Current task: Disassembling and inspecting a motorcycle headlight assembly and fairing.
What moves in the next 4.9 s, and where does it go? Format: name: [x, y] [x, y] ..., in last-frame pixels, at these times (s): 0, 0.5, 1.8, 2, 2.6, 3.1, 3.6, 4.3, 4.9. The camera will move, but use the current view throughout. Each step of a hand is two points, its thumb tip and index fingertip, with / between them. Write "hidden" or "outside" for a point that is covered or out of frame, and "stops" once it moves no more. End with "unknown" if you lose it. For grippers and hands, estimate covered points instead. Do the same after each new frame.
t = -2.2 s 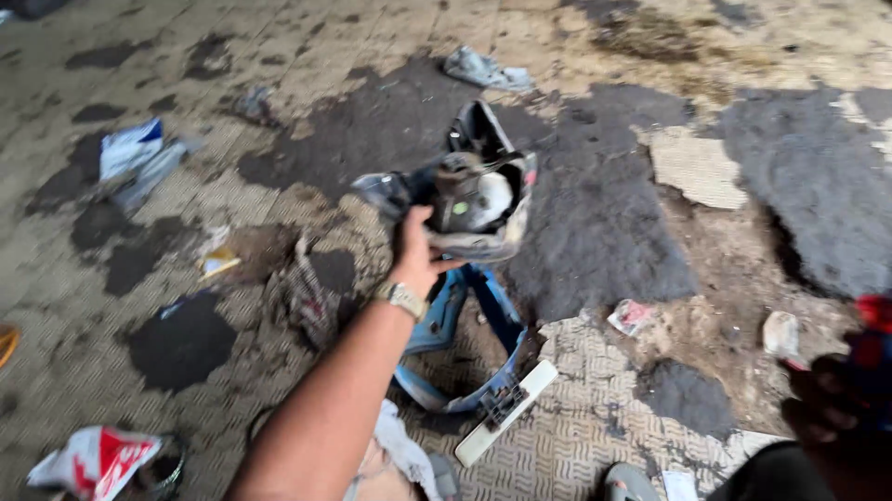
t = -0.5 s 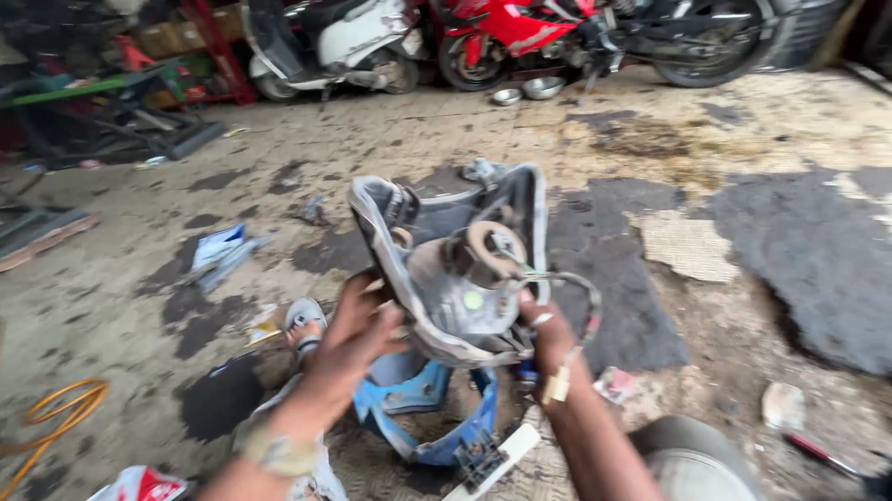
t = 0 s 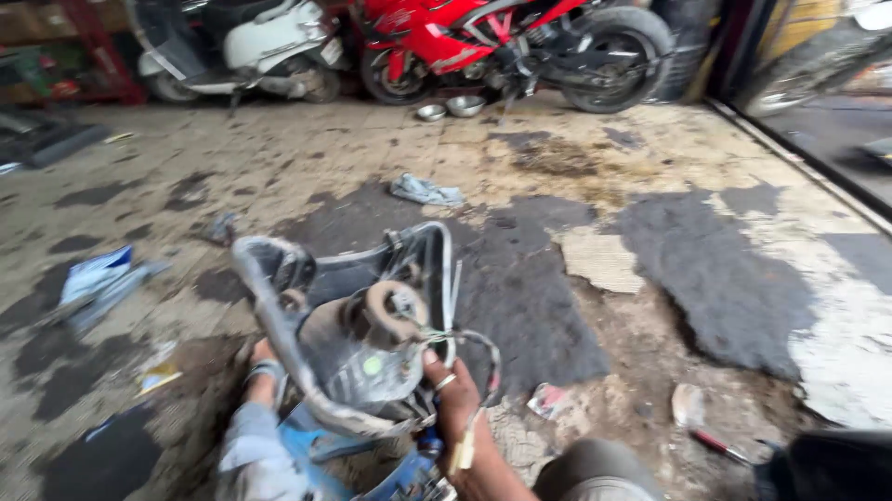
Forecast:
motorcycle headlight assembly: [360, 334] [354, 346] [361, 276] [344, 258] [290, 253] [298, 254] [304, 256] [299, 240] [299, 240]
long screwdriver with blue and red handle: [435, 404] [428, 430] [447, 304] [464, 327] [437, 352] [421, 339] [417, 334] [416, 340] [421, 334]
right hand: [430, 352]/[418, 352] [419, 359]/[411, 358] [433, 304]/[443, 291] [459, 354]/[462, 321] [462, 385]/[465, 355] [442, 373]/[448, 347] [435, 371]/[440, 343] [437, 362]/[434, 351] [455, 350]/[446, 336]

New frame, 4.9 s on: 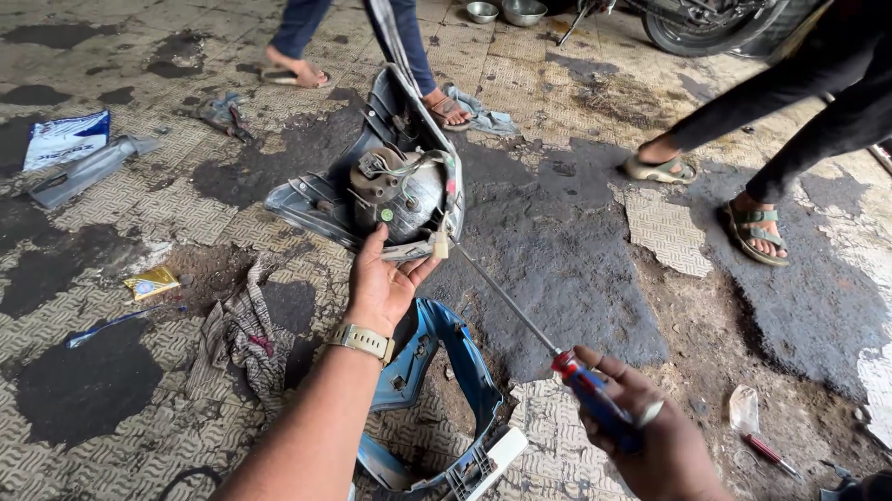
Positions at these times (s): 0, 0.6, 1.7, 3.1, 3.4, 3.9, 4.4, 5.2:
motorcycle headlight assembly: [387, 178] [395, 194] [401, 221] [403, 220] [398, 216] [402, 218] [401, 219] [402, 229]
long screwdriver with blue and red handle: [553, 351] [556, 363] [551, 369] [562, 371] [568, 364] [550, 384] [546, 382] [568, 367]
left hand: [381, 225]/[408, 221] [391, 236]/[418, 234] [392, 253]/[414, 253] [393, 253]/[411, 254] [391, 251]/[410, 250] [394, 252]/[415, 253] stops
right hand: [616, 393]/[584, 358] [613, 397]/[587, 366] [586, 408]/[578, 383] [615, 398]/[587, 389] [584, 417]/[590, 378] [566, 439]/[563, 383] [581, 420]/[567, 421] [592, 420]/[594, 381]

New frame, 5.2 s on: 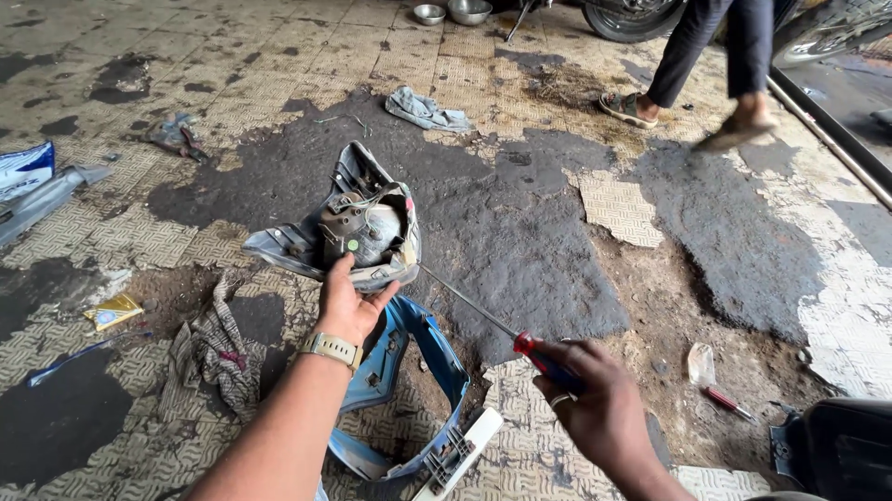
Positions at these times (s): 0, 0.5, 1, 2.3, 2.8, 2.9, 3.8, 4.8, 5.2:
motorcycle headlight assembly: [354, 227] [351, 223] [354, 223] [365, 228] [396, 243] [404, 246] [423, 260] [452, 262] [458, 262]
long screwdriver with blue and red handle: [513, 335] [494, 353] [501, 356] [494, 403] [513, 432] [513, 433] [521, 429] [534, 427] [625, 448]
left hand: [348, 255]/[369, 254] [346, 254]/[366, 252] [348, 251]/[363, 252] [357, 258]/[375, 260] [390, 269]/[392, 271] [397, 273]/[400, 274] [416, 285]/[408, 287] [441, 294]/[441, 293] [447, 295]/[447, 294]
right hand: [538, 380]/[538, 345] [539, 377]/[541, 345] [545, 374]/[541, 350] [547, 377]/[512, 385] [524, 418]/[495, 406] [514, 418]/[498, 420] [506, 401]/[502, 411] [514, 385]/[525, 388] [524, 405]/[529, 388]

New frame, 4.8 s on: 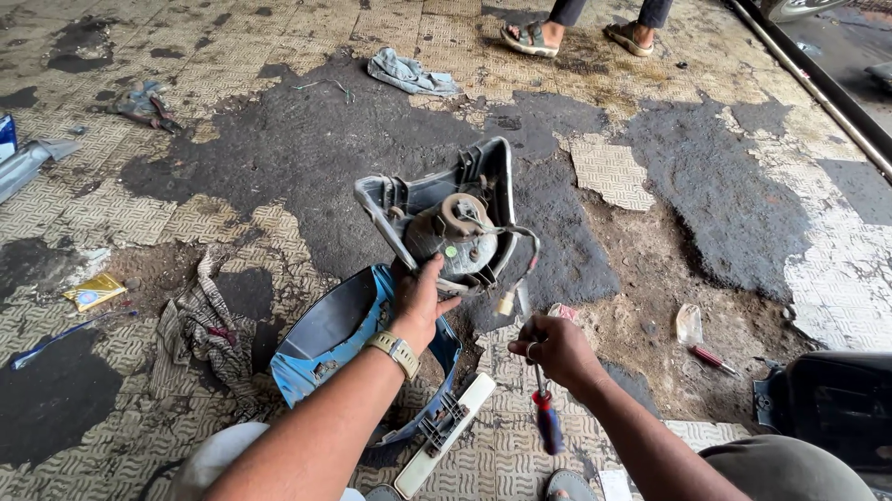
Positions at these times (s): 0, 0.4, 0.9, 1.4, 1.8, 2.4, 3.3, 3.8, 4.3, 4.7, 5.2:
motorcycle headlight assembly: [446, 225] [452, 225] [469, 230] [479, 234] [481, 237] [494, 242] [494, 252] [490, 253] [489, 257] [488, 255] [480, 253]
long screwdriver with blue and red handle: [538, 373] [623, 383] stops
left hand: [437, 257]/[436, 258] [442, 258]/[443, 258] [456, 268]/[456, 264] [463, 271]/[459, 267] [464, 273]/[462, 270] [476, 276]/[465, 266] [477, 286]/[455, 274] [476, 290]/[453, 275] [477, 290]/[460, 283] [474, 288]/[469, 286] [469, 285]/[474, 290]
right hand: [512, 346]/[522, 348] [521, 365]/[526, 349] [512, 314]/[504, 323] [515, 316]/[510, 328] [517, 316]/[509, 328] [515, 326]/[531, 335] [526, 326]/[523, 341] [512, 336]/[524, 346] [511, 343]/[529, 351] [510, 340]/[525, 347] [505, 337]/[529, 345]

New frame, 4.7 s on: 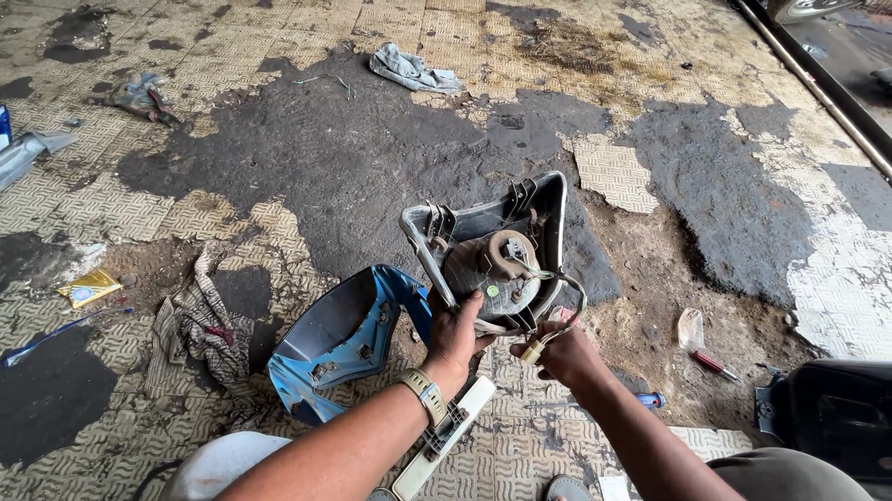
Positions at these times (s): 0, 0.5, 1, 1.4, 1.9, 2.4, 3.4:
motorcycle headlight assembly: [492, 259] [484, 257] [480, 253] [479, 257] [474, 255] [468, 251] [531, 276]
left hand: [478, 292]/[472, 289] [472, 289]/[477, 294] [472, 289]/[472, 289] [470, 291]/[472, 294] [466, 287]/[471, 291] [460, 283]/[453, 285] [436, 241]/[454, 252]
right hand: [513, 345]/[528, 353] [509, 342]/[532, 351] [514, 329]/[520, 349] [509, 337]/[526, 350] [513, 334]/[513, 350] [529, 342]/[526, 344] [579, 270]/[563, 275]

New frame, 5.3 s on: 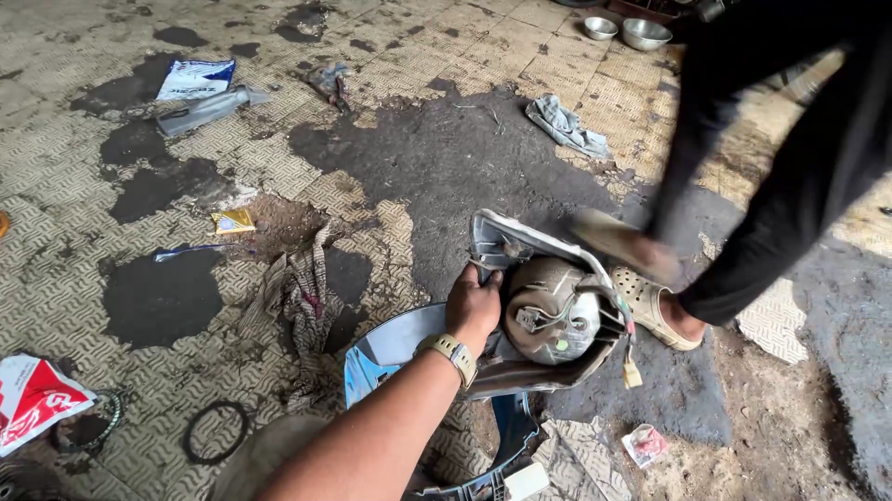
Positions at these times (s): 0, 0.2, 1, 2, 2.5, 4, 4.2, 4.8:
motorcycle headlight assembly: [544, 309] [551, 307] [571, 325] [582, 325] [581, 323] [549, 354] stops
long screwdriver with blue and red handle: hidden [655, 490] [702, 368] [695, 354] [694, 353] [672, 409] [697, 400] [705, 386]
left hand: [500, 275]/[494, 266] [507, 268]/[498, 259] [537, 280]/[524, 261] [553, 283]/[543, 268] [554, 282]/[545, 270] [537, 309]/[523, 298] [534, 311]/[521, 302] [531, 314]/[517, 304]

